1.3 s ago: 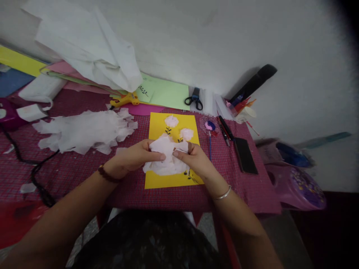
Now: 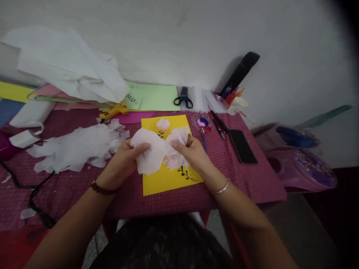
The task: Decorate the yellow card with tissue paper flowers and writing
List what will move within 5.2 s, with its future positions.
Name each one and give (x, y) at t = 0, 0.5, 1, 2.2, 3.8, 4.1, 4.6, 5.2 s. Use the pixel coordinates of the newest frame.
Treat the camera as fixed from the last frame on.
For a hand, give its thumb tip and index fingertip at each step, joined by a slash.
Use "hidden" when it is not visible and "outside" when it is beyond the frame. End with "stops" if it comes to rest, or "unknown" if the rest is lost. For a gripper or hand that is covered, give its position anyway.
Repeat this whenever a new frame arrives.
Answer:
white tissue paper sheet: (150, 152) (148, 147) (146, 145) (141, 148) (151, 171) (151, 162) (137, 142) (149, 144)
smaller white tissue paper piece: (177, 146) (181, 138) (183, 136) (182, 149) hidden hidden hidden hidden
left hand: (152, 144)/(151, 141) (143, 135)/(142, 134) (140, 133)/(139, 133) (133, 133)/(139, 132) (158, 153)/(158, 153) (153, 151)/(154, 150) (130, 136)/(134, 124) (133, 135)/(132, 127)
right hand: (170, 143)/(173, 143) (176, 138)/(177, 136) (179, 135)/(181, 132) (187, 137)/(187, 137) unknown

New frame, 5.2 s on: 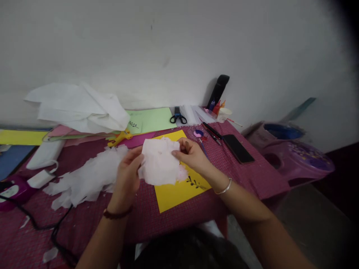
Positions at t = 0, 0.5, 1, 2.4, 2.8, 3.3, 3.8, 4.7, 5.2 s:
white tissue paper sheet: (160, 161) (158, 163) (156, 166) (159, 171) stops
left hand: (146, 155)/(143, 149) (163, 167)/(159, 168) (158, 166)/(151, 164) (157, 164)/(159, 163) stops
right hand: (171, 153)/(179, 151) (163, 168)/(162, 168) (163, 173)/(152, 170) (178, 143)/(174, 146) (176, 144)/(173, 147) stops

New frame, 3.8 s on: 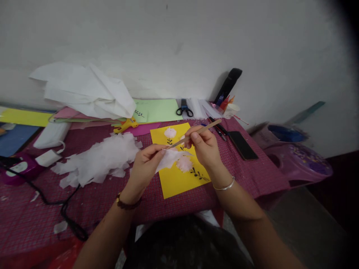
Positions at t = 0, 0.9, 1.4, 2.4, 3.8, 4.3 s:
right hand: (190, 133)/(185, 136) (189, 134)/(185, 136) (189, 135)/(185, 137) (181, 142)/(178, 142) stops

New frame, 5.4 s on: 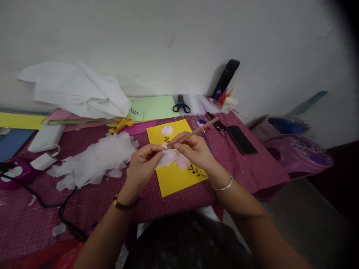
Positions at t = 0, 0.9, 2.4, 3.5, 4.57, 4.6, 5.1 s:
right hand: (173, 146)/(171, 146) (173, 142)/(173, 141) (175, 139)/(174, 139) (171, 145)/(169, 145) (171, 143)/(170, 143) (171, 143)/(169, 143) (174, 138)/(174, 138)

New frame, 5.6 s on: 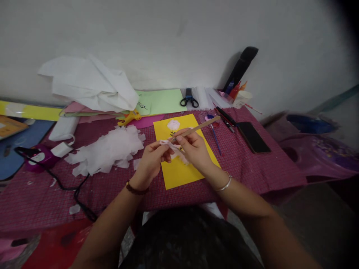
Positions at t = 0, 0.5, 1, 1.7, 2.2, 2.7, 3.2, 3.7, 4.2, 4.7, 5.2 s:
thin wooden stick: (195, 129) (196, 127) (195, 132) (196, 133) (196, 132) (191, 136) (192, 133) (189, 133) (192, 133) (193, 131) (189, 136)
right hand: (176, 137)/(176, 136) (179, 133)/(179, 134) (175, 140)/(172, 141) (177, 140)/(172, 140) (177, 139)/(173, 139) (174, 143)/(170, 141) (176, 142)/(171, 140) (175, 142)/(170, 140) (176, 140)/(172, 139) (178, 138)/(174, 137) (175, 143)/(171, 141)

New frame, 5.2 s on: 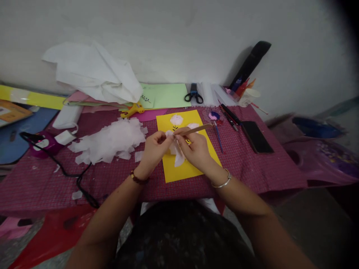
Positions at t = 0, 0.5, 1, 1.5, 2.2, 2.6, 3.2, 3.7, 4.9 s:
white tissue paper sheet: (177, 149) (176, 149) (177, 149) (177, 149) (177, 149) (173, 150) (175, 148) (177, 150) (170, 171)
thin wooden stick: (192, 131) (195, 128) (197, 128) (195, 130) (194, 130) (197, 125) (201, 120) (201, 122) (231, 205)
left hand: (174, 137)/(169, 143) (175, 139)/(168, 138) (172, 137)/(168, 145) (172, 139)/(169, 145) (173, 139)/(170, 145) (171, 140)/(168, 142) (172, 138)/(169, 143) (175, 141)/(172, 145) (179, 186)/(177, 189)
right hand: (177, 137)/(173, 135) (179, 135)/(175, 133) (178, 136)/(173, 134) (177, 136)/(173, 136) (177, 136)/(172, 136) (179, 134)/(176, 133) (181, 131)/(179, 131) (180, 130)/(179, 130) (213, 203)/(213, 200)

